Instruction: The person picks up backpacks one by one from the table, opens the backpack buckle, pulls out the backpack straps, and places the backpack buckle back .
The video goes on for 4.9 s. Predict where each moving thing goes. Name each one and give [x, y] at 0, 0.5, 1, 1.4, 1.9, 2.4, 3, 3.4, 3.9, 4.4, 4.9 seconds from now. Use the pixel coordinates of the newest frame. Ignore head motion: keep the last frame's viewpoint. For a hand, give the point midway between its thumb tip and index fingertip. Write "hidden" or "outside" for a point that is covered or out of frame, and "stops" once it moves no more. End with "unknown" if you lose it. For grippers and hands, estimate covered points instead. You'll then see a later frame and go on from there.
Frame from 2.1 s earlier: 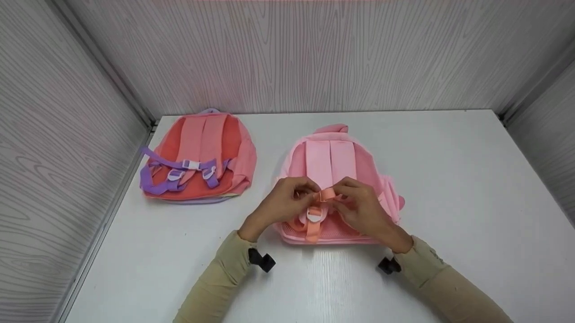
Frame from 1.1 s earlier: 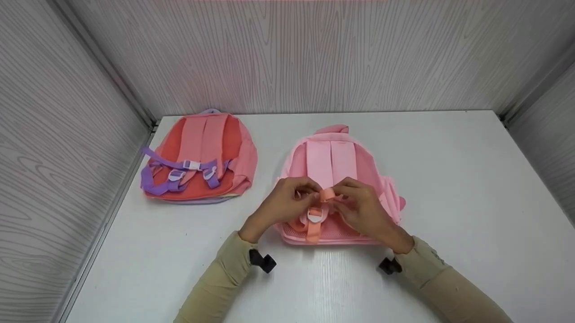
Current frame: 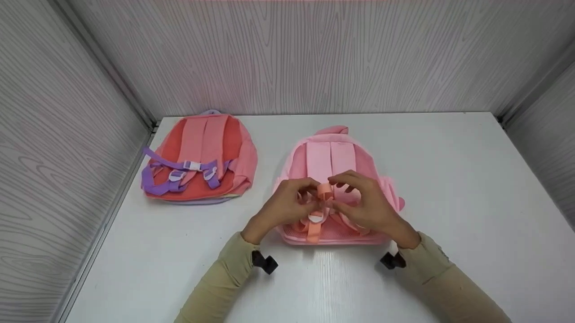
right hand: [322, 190] [313, 190] [316, 189] [319, 187] [322, 186] [331, 185] [350, 176] [362, 179] [373, 182] [374, 191] [377, 193]

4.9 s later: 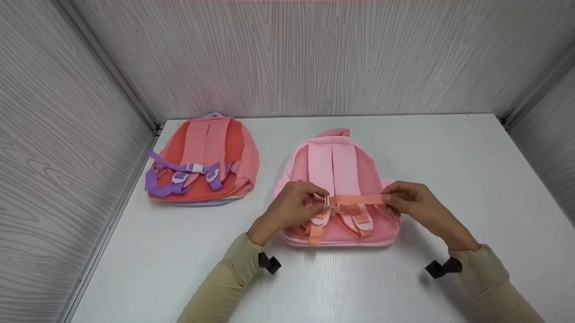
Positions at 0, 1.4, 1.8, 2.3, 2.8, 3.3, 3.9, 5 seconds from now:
left hand: [325, 198] [332, 196] [335, 195] [341, 196] [343, 195] [346, 195] [350, 195] [360, 196]

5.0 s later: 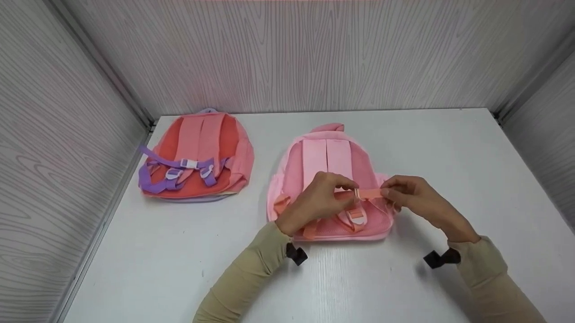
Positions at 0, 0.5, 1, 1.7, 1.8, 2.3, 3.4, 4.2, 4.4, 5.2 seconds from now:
left hand: [354, 190] [356, 189] [360, 190] [363, 191] [363, 191] [367, 193] [373, 192] [372, 195] [371, 196] [347, 190]

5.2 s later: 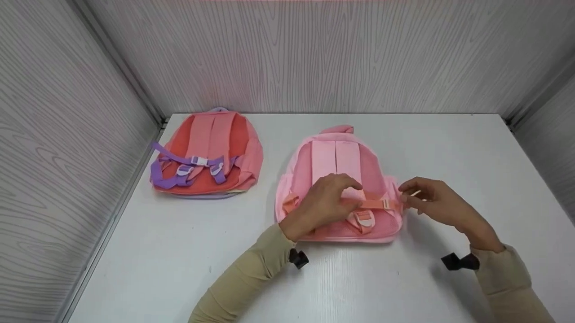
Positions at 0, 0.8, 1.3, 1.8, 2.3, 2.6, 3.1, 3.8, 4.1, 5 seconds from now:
light pink backpack with orange straps: [338, 188] [340, 188] [338, 187] [338, 188] [338, 188] [343, 187] [355, 183] [375, 178] [386, 175] [412, 166]
left hand: [356, 191] [295, 195] [280, 206] [280, 212] [283, 211] [288, 209] [301, 206] [325, 201] [336, 197] [365, 190]
right hand: [395, 191] [394, 202] [392, 206] [390, 210] [390, 210] [395, 208] [407, 204] [427, 197] [436, 195] [464, 192]

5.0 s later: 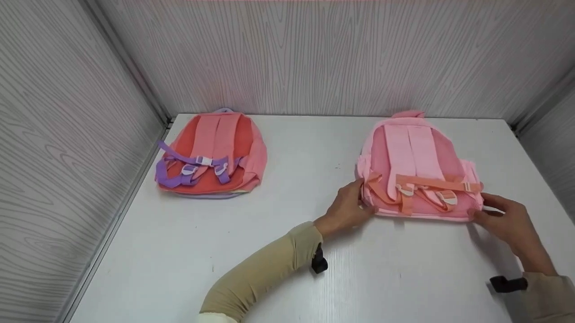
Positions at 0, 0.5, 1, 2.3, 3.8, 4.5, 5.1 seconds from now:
light pink backpack with orange straps: [417, 170] [431, 167] [441, 167] [462, 164] stops
left hand: [370, 193] [384, 192] [395, 193] [412, 184] [326, 160] [275, 156] [214, 153]
right hand: [469, 197] [487, 195] [499, 195] [530, 191] [394, 163] [344, 170] [319, 163]

